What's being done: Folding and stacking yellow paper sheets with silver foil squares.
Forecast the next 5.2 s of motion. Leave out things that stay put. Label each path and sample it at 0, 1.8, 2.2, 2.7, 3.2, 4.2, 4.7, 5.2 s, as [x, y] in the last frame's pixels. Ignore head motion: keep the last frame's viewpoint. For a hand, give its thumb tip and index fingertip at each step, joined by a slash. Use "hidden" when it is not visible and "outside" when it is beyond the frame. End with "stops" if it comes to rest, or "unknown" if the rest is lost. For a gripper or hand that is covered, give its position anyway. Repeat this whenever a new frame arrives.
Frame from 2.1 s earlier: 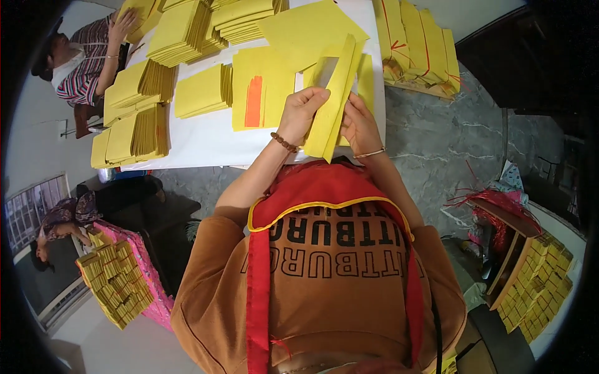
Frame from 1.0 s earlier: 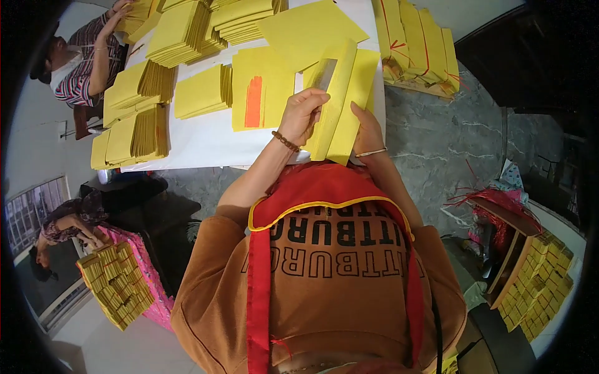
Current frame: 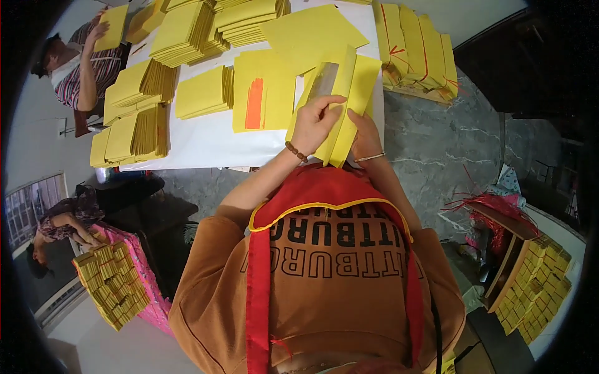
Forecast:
bunch of yellow sheets with silver foil squares: [328, 93] [319, 102] [322, 103] [322, 103] [322, 103] [321, 102] [323, 101] [325, 100]
single yellow paper sheet: [359, 98] [415, 126] stops
left hand: [337, 111]/[341, 102] [352, 113]/[350, 103] [368, 112]/[354, 104] [369, 112]/[352, 100] [370, 110]/[353, 100] [348, 104]/[344, 104] [341, 110]/[338, 101] [363, 110]/[350, 99]
right hand: [352, 110]/[341, 104] [411, 118]/[398, 122] [409, 120]/[398, 120] [403, 116]/[394, 120] [406, 117]/[395, 120] [407, 118]/[396, 119] [408, 119]/[397, 121] [401, 117]/[391, 121]

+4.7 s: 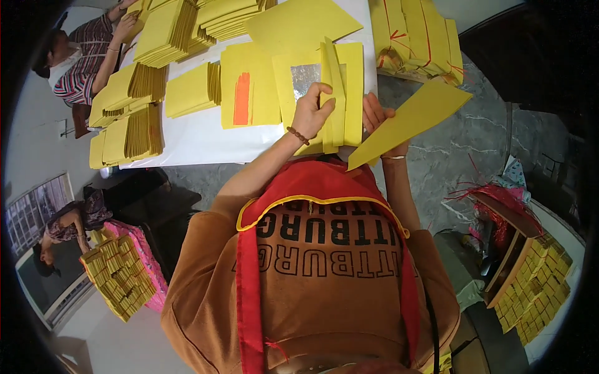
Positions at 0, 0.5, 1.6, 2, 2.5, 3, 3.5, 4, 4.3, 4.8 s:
bunch of yellow sheets with silver foil squares: [312, 93] [313, 95] [311, 92] [309, 91] [300, 95] [222, 118] [164, 140] [151, 159] [151, 157] [169, 153]
single yellow paper sheet: [413, 119] [410, 119] [410, 116] [410, 116] [411, 117] [390, 121] [388, 77] [364, 47] [359, 40] [367, 40]
left hand: [331, 103]/[328, 93] [353, 102]/[340, 90] [346, 99]/[339, 91] [344, 97]/[336, 89] [329, 97]/[307, 62] [259, 117]/[251, 86] [181, 131]/[168, 112] [170, 143]/[156, 130] [178, 137]/[164, 122] [250, 149]/[245, 122]
right hand: [404, 111]/[391, 114] [395, 110]/[384, 114] [395, 109]/[385, 115] [395, 109]/[386, 115] [401, 112]/[390, 115] [399, 116]/[385, 101] [410, 95]/[398, 84] [390, 51]/[374, 41] [385, 42]/[368, 31] [388, 48]/[374, 38]

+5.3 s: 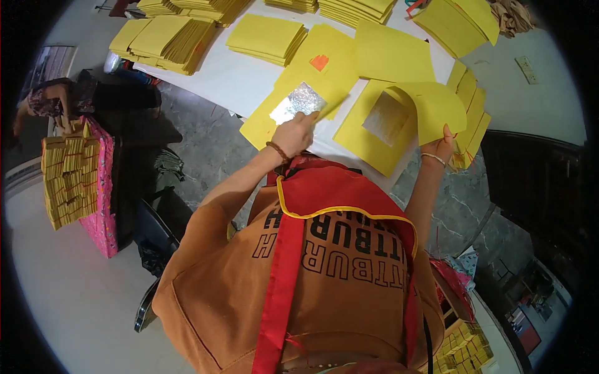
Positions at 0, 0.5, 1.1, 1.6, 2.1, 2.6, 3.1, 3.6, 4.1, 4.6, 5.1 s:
bunch of yellow sheets with silver foil squares: [296, 106] [294, 103] [296, 102] [296, 104] [310, 109] stops
single yellow paper sheet: [434, 108] [434, 110] [442, 117] [448, 123] [449, 139] [453, 144] [452, 144] [453, 156] [448, 156] [430, 136] hidden
yellow sheet with a torn foil scrap: [393, 53] [393, 53] [393, 53] [393, 53] [393, 58] [402, 95] [426, 80] [428, 67] [422, 97] [417, 65] [408, 129]
left hand: [310, 130]/[315, 115] [307, 122]/[305, 122] [307, 126]/[308, 118] [329, 108]/[322, 96] [366, 47]/[361, 44] [373, 109]/[383, 105] [387, 71]/[399, 67] [384, 49]/[397, 45] [375, 94]/[392, 93] [369, 53]/[375, 46] [378, 144]/[394, 143]

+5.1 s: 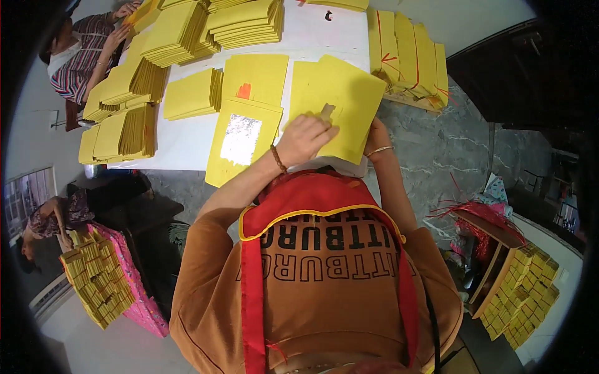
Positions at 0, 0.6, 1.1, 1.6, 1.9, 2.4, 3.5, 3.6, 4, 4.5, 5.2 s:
bunch of yellow sheets with silver foil squares: [241, 140] [241, 140] [241, 142] [241, 142] [243, 141] [279, 113] [300, 73] [315, 86] [319, 100] [309, 80] [318, 89]
yellow sheet with a torn foil scrap: [341, 108] [339, 108] [330, 112] [327, 122] stops
left hand: [324, 136]/[335, 127] [334, 154]/[340, 147] [208, 149]/[206, 145] [224, 155]/[211, 148] [229, 158]/[224, 150] [241, 124]/[243, 109] [251, 82]/[250, 68] [274, 90]/[274, 78] [284, 103]/[269, 68] [269, 80]/[273, 73] [275, 100]/[291, 85]
right hand: [366, 112]/[351, 110] [361, 114]/[349, 113] [353, 116]/[353, 101] [327, 131]/[322, 119] [285, 163]/[279, 151] [339, 98]/[338, 76] [378, 62]/[403, 27] [371, 87]/[393, 57] [362, 101]/[377, 75] [360, 84]/[369, 63] [355, 95]/[353, 83]

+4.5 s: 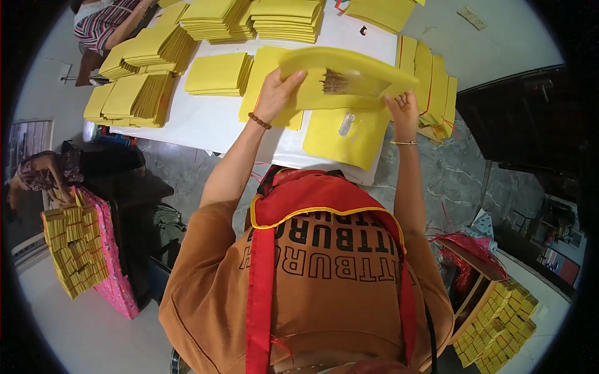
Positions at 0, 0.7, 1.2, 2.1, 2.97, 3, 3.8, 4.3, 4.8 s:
bunch of yellow sheets with silver foil squares: [346, 81] [357, 90] [354, 96] [342, 102] [331, 95] stops
left hand: [303, 75]/[307, 70] [312, 92]/[325, 83] [323, 103]/[325, 93] [341, 101]/[344, 100] [352, 117]/[351, 105] [352, 118]/[351, 105] [347, 110]/[348, 104] [362, 123]/[354, 101] [347, 114]/[344, 108]
right hand: [384, 98]/[395, 80] [378, 107]/[378, 95] [374, 108]/[375, 98] [357, 98]/[368, 87] [359, 107]/[327, 99] [358, 106]/[325, 100] [363, 104]/[335, 98] [356, 110]/[341, 98] [363, 107]/[339, 100]

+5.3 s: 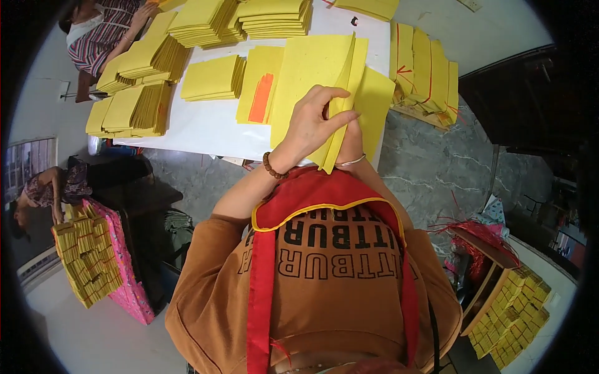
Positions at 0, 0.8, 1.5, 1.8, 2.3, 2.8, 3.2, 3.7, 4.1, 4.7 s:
left hand: [352, 113]/[346, 97] [340, 105]/[348, 93] [347, 112]/[342, 98] [335, 109]/[336, 101] [348, 114]/[340, 97] [344, 113]/[339, 99] [345, 115]/[339, 99] [335, 110]/[335, 99] [330, 106]/[328, 103] [344, 113]/[335, 97]

